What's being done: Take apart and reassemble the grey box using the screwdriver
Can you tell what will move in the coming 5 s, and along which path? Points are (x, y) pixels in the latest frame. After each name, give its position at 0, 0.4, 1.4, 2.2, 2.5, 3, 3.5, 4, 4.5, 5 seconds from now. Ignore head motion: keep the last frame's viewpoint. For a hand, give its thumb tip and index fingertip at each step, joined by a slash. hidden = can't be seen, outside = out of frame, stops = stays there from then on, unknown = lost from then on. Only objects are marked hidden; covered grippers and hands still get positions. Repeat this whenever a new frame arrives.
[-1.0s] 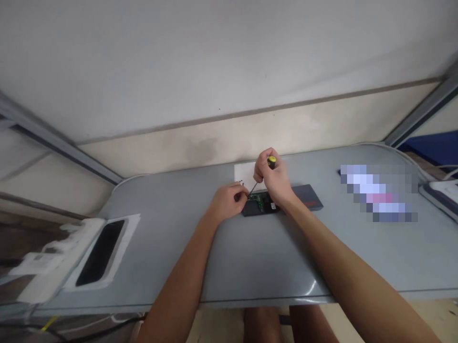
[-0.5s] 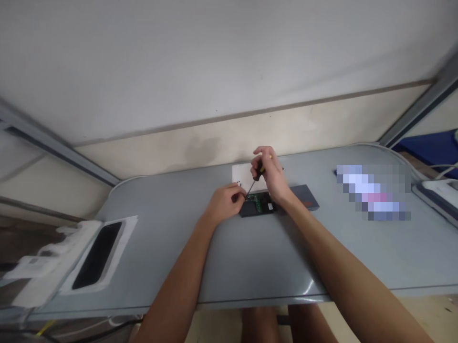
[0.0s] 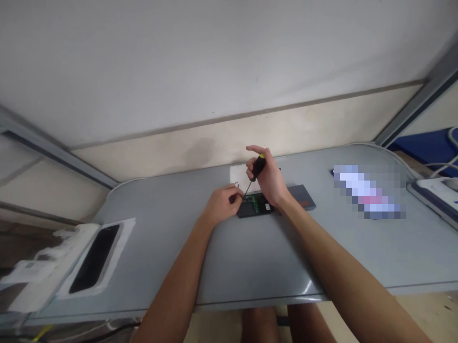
black and yellow screwdriver: (258, 168) (261, 169) (259, 171) (254, 174) (253, 172) (251, 167) (301, 201) (276, 208) (275, 165) (264, 173)
grey box base with circuit board: (255, 205) (256, 206) (257, 207) (254, 204) (254, 205) (252, 205) (248, 205) (240, 206) (252, 208) (255, 205)
grey box cover: (300, 198) (300, 198) (300, 198) (300, 198) (300, 198) (300, 198) (287, 200) (264, 205) (258, 205) (259, 205)
left hand: (238, 196)/(244, 199) (238, 196)/(245, 199) (174, 200)/(179, 201) (236, 198)/(242, 198) (236, 198)/(242, 199) (239, 199)/(243, 199) (243, 221)/(247, 194) (244, 223)/(246, 194) (249, 224)/(250, 197) (245, 211)/(249, 199)
right hand: (262, 148)/(252, 157) (255, 152)/(254, 162) (256, 153)/(251, 164) (254, 155)/(256, 167) (257, 151)/(245, 163) (247, 159)/(243, 159) (295, 212)/(282, 192) (268, 216)/(259, 199) (270, 161)/(260, 164) (271, 160)/(264, 171)

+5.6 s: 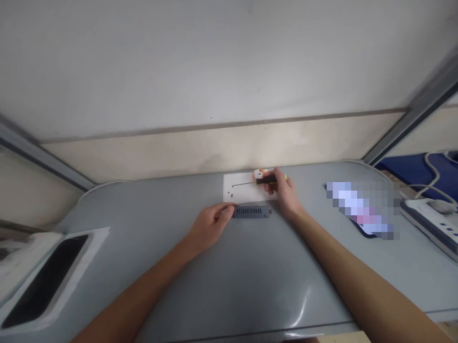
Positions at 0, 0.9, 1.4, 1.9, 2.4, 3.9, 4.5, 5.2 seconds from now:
black and yellow screwdriver: (264, 180) (265, 189) (265, 183) (260, 185) (277, 182) (261, 185) (265, 183) (276, 180)
grey box base with circuit board: (250, 212) (247, 215) (248, 214) (247, 214) (239, 211) (246, 217) (250, 217) (253, 215)
grey box cover: (252, 212) (249, 209) (249, 207) (248, 207) (240, 205) (249, 210) (251, 228) (256, 223)
left hand: (233, 207)/(238, 210) (230, 218)/(232, 210) (228, 216)/(234, 215) (228, 215)/(233, 215) (222, 212)/(226, 209) (230, 223)/(246, 214) (232, 210)/(236, 210) (243, 226)/(241, 206)
right hand: (276, 166)/(265, 178) (270, 172)/(267, 184) (275, 168)/(266, 181) (267, 171)/(260, 183) (284, 164)/(279, 179) (269, 170)/(263, 181) (272, 169)/(264, 180) (283, 166)/(278, 176)

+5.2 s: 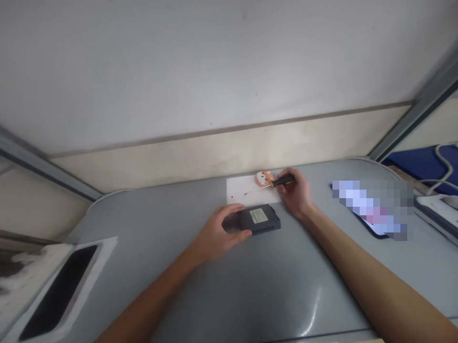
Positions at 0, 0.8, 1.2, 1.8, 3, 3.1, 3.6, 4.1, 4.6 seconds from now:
black and yellow screwdriver: (280, 182) (274, 187) (273, 188) (273, 188) (277, 184) (280, 182) (293, 197) (270, 232) (294, 196)
grey box base with circuit board: (258, 219) (251, 215) stops
grey box cover: (261, 228) (253, 216) stops
left hand: (248, 231)/(245, 210) (240, 218)/(240, 208) (242, 218)/(241, 208) (240, 220)/(237, 205) (241, 218)/(237, 208) (239, 215)/(236, 206) (236, 210)/(235, 206) (237, 209)/(236, 207) (239, 213)/(236, 206)
right hand: (286, 168)/(281, 178) (280, 175)/(276, 183) (278, 176)/(274, 185) (278, 177)/(275, 185) (284, 172)/(279, 180) (288, 171)/(283, 179) (300, 177)/(294, 195) (256, 225)/(259, 241) (305, 178)/(297, 192)

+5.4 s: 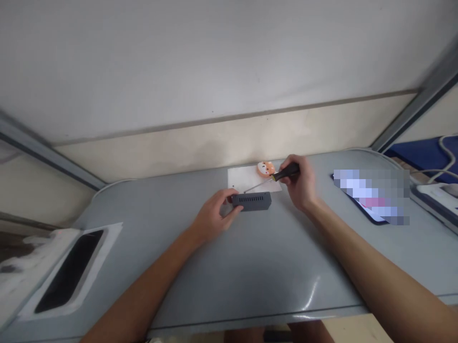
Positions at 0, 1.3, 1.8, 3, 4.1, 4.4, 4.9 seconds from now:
black and yellow screwdriver: (283, 173) (289, 172) (277, 177) (292, 174) (285, 175) (289, 170) (283, 177)
grey box base with circuit board: (251, 201) (250, 218) (247, 217) (247, 217) (251, 219) (252, 217) (247, 215)
grey box cover: (253, 202) (252, 219) (248, 218) (248, 218) (254, 220) (255, 218) (248, 216)
left hand: (239, 207)/(238, 196) (236, 221)/(239, 220) (240, 205)/(241, 198) (249, 213)/(244, 200) (254, 225)/(262, 213) (253, 223)/(262, 212) (236, 216)/(235, 203)
right hand: (292, 158)/(287, 168) (295, 159)/(293, 166) (281, 164)/(277, 173) (298, 151)/(293, 170) (302, 157)/(274, 170) (300, 142)/(288, 162) (285, 154)/(280, 170)

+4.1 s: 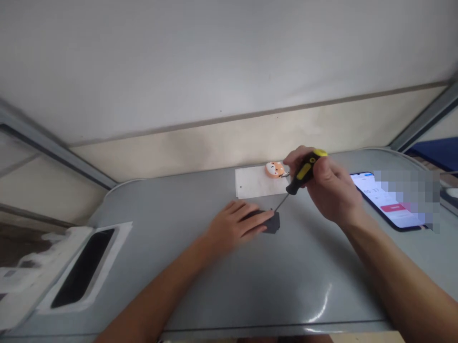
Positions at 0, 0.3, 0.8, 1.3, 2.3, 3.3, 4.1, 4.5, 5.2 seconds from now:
black and yellow screwdriver: (301, 176) (301, 170) (293, 177) (289, 177) (300, 171) (282, 174) (278, 177) stops
grey box base with circuit board: (260, 221) (261, 220) (256, 217) (255, 211) (258, 213) (261, 205) stops
grey box cover: (263, 222) (264, 221) (257, 218) (255, 211) (259, 213) (261, 197) stops
left hand: (263, 227)/(272, 215) (262, 225)/(272, 214) (245, 218)/(243, 204) (244, 205)/(242, 203) (251, 231)/(253, 206) (252, 211)/(246, 192) (248, 207)/(244, 203) stops
right hand: (321, 157)/(286, 171) (315, 141)/(300, 162) (296, 153)/(291, 171) (293, 156)/(286, 171) (308, 148)/(301, 165) (291, 155)/(281, 171) unknown

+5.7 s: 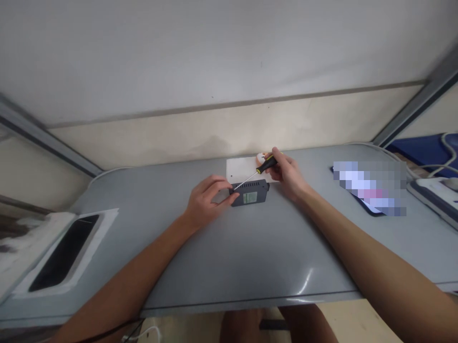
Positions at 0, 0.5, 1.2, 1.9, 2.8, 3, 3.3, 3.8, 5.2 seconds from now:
black and yellow screwdriver: (266, 166) (266, 163) (259, 165) (275, 162) (271, 166) (272, 165) (276, 163) (277, 162) (304, 158)
grey box base with circuit board: (250, 194) (249, 195) (245, 194) (234, 195) (236, 196) (236, 196) (238, 197) (241, 196) (245, 195)
grey box cover: (250, 186) (250, 186) (246, 187) (236, 189) (236, 191) (236, 191) (240, 192) (242, 191) (245, 186)
left hand: (236, 193)/(232, 190) (233, 195)/(232, 194) (227, 194)/(231, 192) (226, 189)/(230, 186) (235, 196)/(239, 195) (235, 196)/(239, 196) (238, 199)/(243, 196) (234, 198)/(247, 197) (236, 195)/(234, 188)
right hand: (274, 146)/(266, 162) (277, 146)/(266, 160) (267, 153)/(260, 160) (283, 148)/(279, 155) (278, 151)/(274, 158) (279, 150)/(274, 158) (283, 149)/(278, 157) (285, 149)/(283, 156) (317, 138)/(309, 150)

